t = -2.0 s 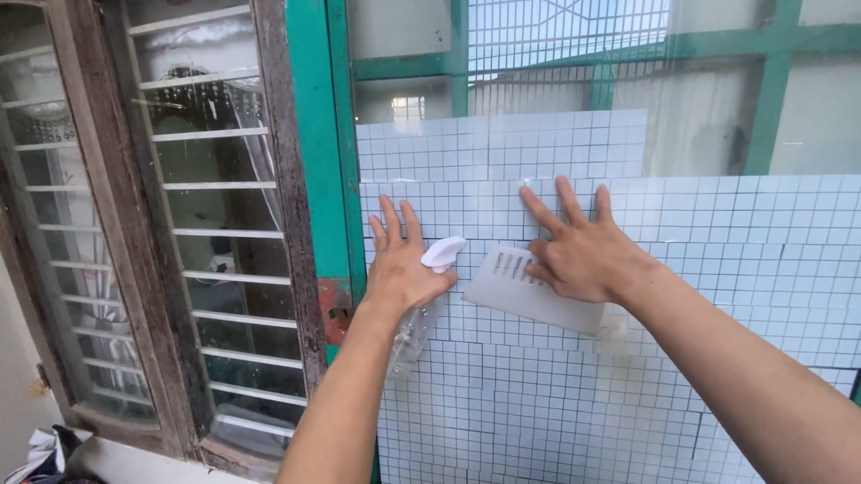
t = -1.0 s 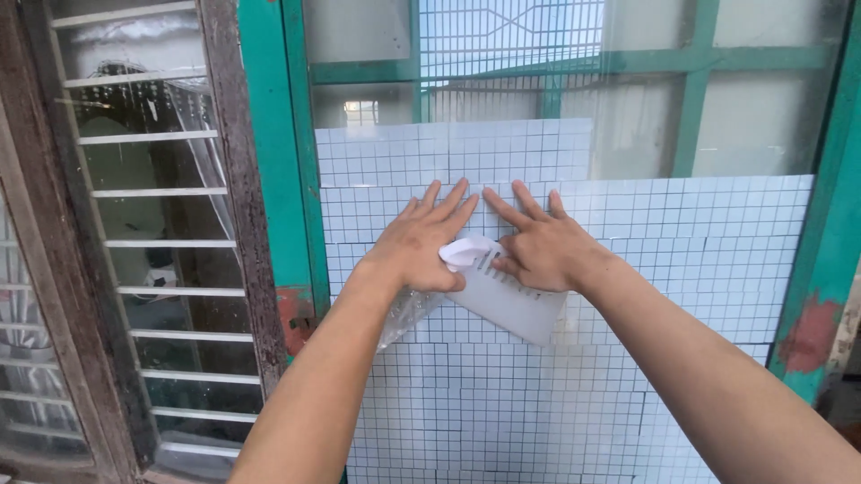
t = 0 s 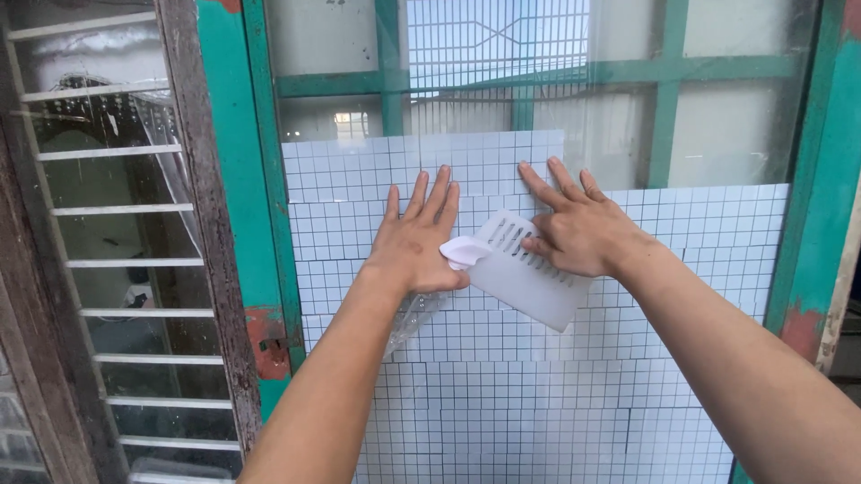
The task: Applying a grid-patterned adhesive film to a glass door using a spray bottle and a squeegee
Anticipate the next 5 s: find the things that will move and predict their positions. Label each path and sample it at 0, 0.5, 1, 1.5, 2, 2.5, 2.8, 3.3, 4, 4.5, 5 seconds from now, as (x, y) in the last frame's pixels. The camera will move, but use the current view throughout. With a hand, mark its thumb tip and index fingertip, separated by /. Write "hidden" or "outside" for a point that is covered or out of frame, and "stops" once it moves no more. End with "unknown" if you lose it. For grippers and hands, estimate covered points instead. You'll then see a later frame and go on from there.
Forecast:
white slotted plastic squeegee: (530, 270) (531, 269) (531, 266) (513, 185) (547, 232) (557, 256) (618, 224) (586, 217) stops
right hand: (521, 244)/(535, 237) (521, 242)/(533, 236) (524, 239)/(534, 233) (552, 194)/(539, 180) (540, 260)/(514, 244) (586, 264)/(573, 249) (573, 141)/(587, 143) (542, 164)/(554, 141) (543, 150)/(555, 147) (534, 154)/(562, 163) (530, 156)/(562, 162)

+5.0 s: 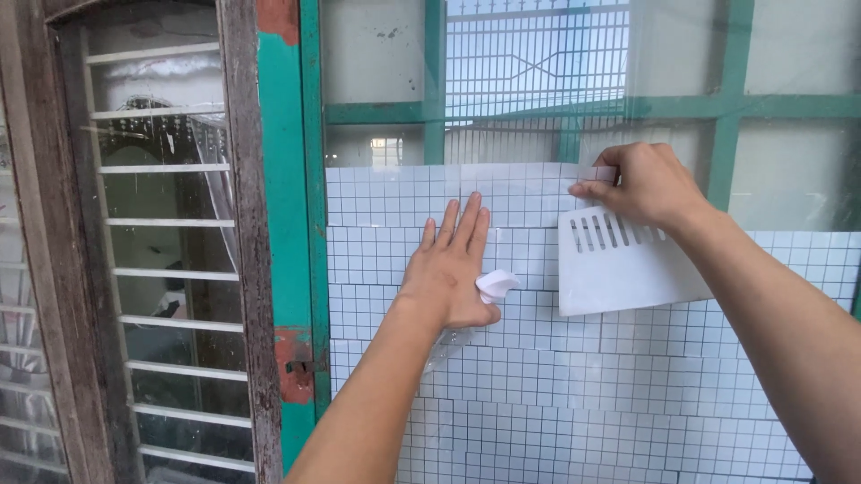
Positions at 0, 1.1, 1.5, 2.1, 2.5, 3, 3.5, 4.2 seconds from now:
clear spray bottle with white nozzle: (455, 335) (449, 334) (450, 336) (443, 340) stops
white slotted plastic squeegee: (630, 255) outside (566, 144) (589, 139) (629, 112) (606, 153) (631, 132) (706, 107)
left hand: (498, 314)/(484, 210) (496, 316)/(482, 211) (494, 313)/(480, 211) (486, 318)/(496, 241) (483, 316)/(481, 237) stops
right hand: (569, 189)/(604, 197) outside/(775, 478) (597, 94)/(616, 102) (619, 95)/(640, 106) (669, 68)/(692, 82) (635, 114)/(660, 124) (659, 76)/(681, 90) (739, 52)/(762, 68)

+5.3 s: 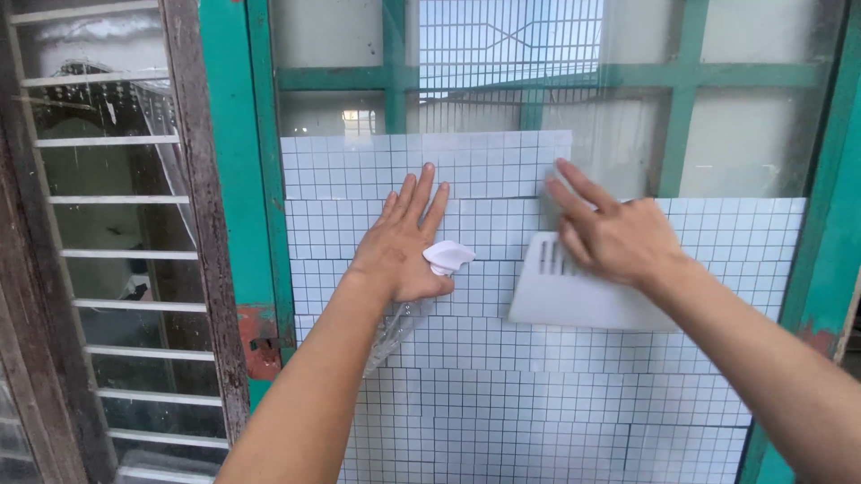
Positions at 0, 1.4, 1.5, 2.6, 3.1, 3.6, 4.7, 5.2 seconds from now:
clear spray bottle with white nozzle: (405, 315) (443, 317) (443, 320) (437, 320) (435, 322) (411, 340) (412, 327) (412, 328)
white slotted plastic squeegee: (592, 284) (561, 301) (560, 303) (558, 307) (555, 309) (553, 310) (490, 200) (491, 187)
left hand: (448, 288)/(447, 189) (488, 296)/(506, 194) (487, 296)/(506, 195) (477, 301)/(506, 200) (476, 305)/(501, 203) (458, 303)/(453, 197) (456, 298)/(451, 205) (460, 298)/(448, 209)
right hand: (568, 220)/(551, 185) (547, 239)/(550, 190) (548, 240)/(550, 190) (538, 241)/(535, 194) (538, 241)/(531, 197) (537, 245)/(531, 196) (469, 223)/(448, 204) (464, 222)/(455, 211)

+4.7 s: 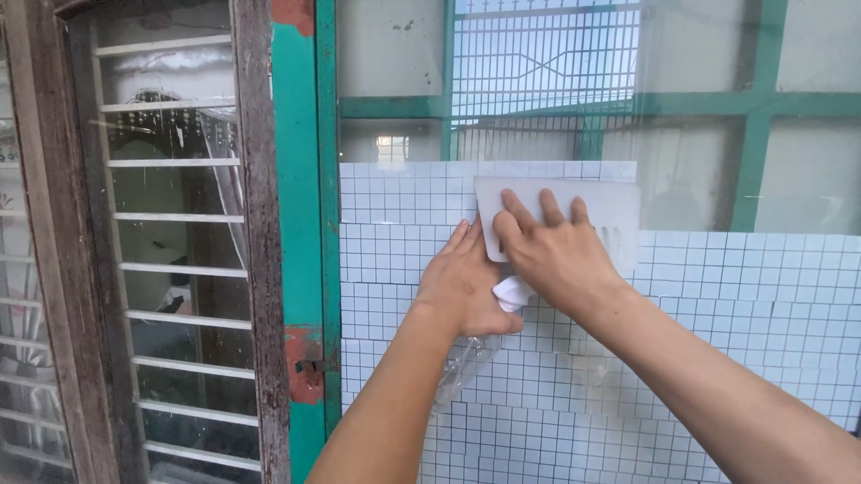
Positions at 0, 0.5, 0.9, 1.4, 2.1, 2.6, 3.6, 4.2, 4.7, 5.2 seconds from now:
white slotted plastic squeegee: (557, 225) (560, 212) (593, 233) (607, 216) (584, 202) (558, 203) (655, 247) (674, 226) (742, 186) (776, 292)
right hand: (533, 248)/(514, 228) (529, 247)/(522, 235) (559, 267)/(549, 249) (578, 255)/(562, 237) (546, 239)/(535, 219) (528, 239)/(512, 224) (623, 277)/(610, 260) (641, 266)/(626, 243) (707, 216)/(701, 194) (785, 258)/(749, 243)

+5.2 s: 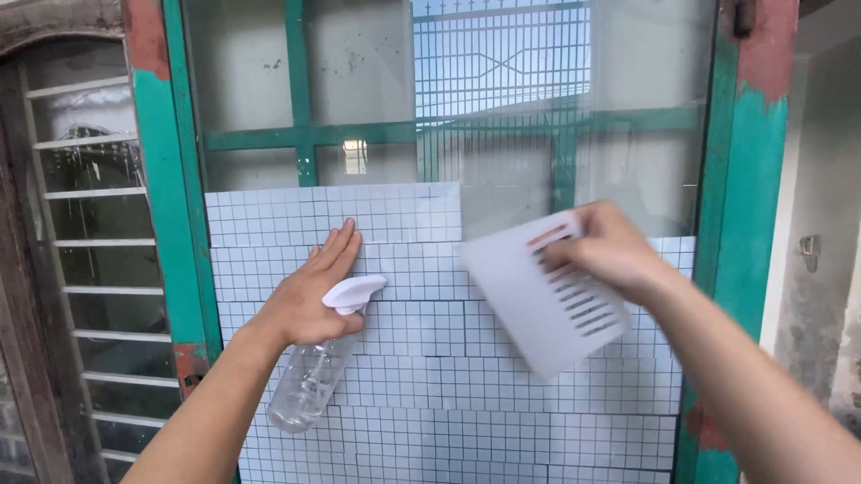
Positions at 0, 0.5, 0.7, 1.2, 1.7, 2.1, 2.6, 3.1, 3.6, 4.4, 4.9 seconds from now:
clear spray bottle with white nozzle: (318, 363) (321, 354) (287, 295) (363, 291) (363, 291) (325, 270) (301, 366) (302, 366) (302, 364) (296, 368) (294, 365)
white slotted plastic squeegee: (545, 292) (425, 264) (416, 254) (406, 302) (392, 324) (391, 284) (430, 210) (452, 181) (500, 133) (477, 230) (484, 226)
left hand: (359, 326)/(359, 235) (348, 300)/(360, 222) (326, 241)/(342, 171) (443, 215)/(425, 203) (432, 233)/(407, 196) (364, 207)/(350, 171) (338, 328)/(361, 261) (343, 320)/(364, 268) (343, 322)/(362, 275) (333, 327)/(356, 268) (332, 328)/(355, 268)
right hand: (545, 263)/(531, 249) (437, 257)/(447, 219) (428, 251)/(442, 217) (405, 222)/(409, 216) (359, 270)/(381, 220) (411, 303)/(410, 289) (438, 175)/(453, 158) (455, 136)/(469, 128) (500, 100)/(513, 89) (445, 264)/(407, 222) (448, 254)/(412, 204)

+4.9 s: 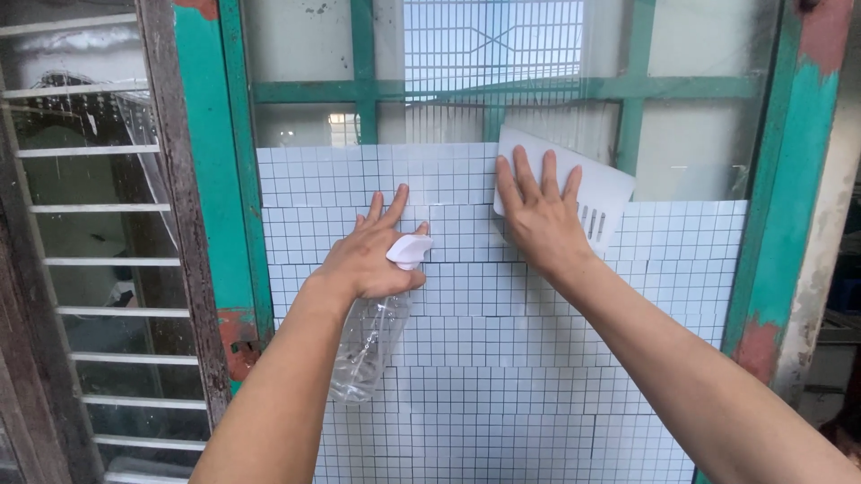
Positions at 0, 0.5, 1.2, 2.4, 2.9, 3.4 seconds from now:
clear spray bottle with white nozzle: (373, 325) (373, 325) (372, 326) (638, 233) (707, 251) (703, 252)
white slotted plastic squeegee: (565, 191) (535, 193) (686, 222) (786, 314) (779, 312) (760, 314)
left hand: (417, 288)/(428, 230) (417, 287)/(428, 232) (416, 283)/(430, 224) (711, 192)/(676, 164) (787, 210)/(766, 199) (776, 213)/(751, 195)
right hand: (521, 219)/(492, 166) (507, 215)/(499, 142) (682, 200)/(665, 174) (736, 237)/(743, 205) (725, 241)/(741, 225) (709, 245)/(755, 218)

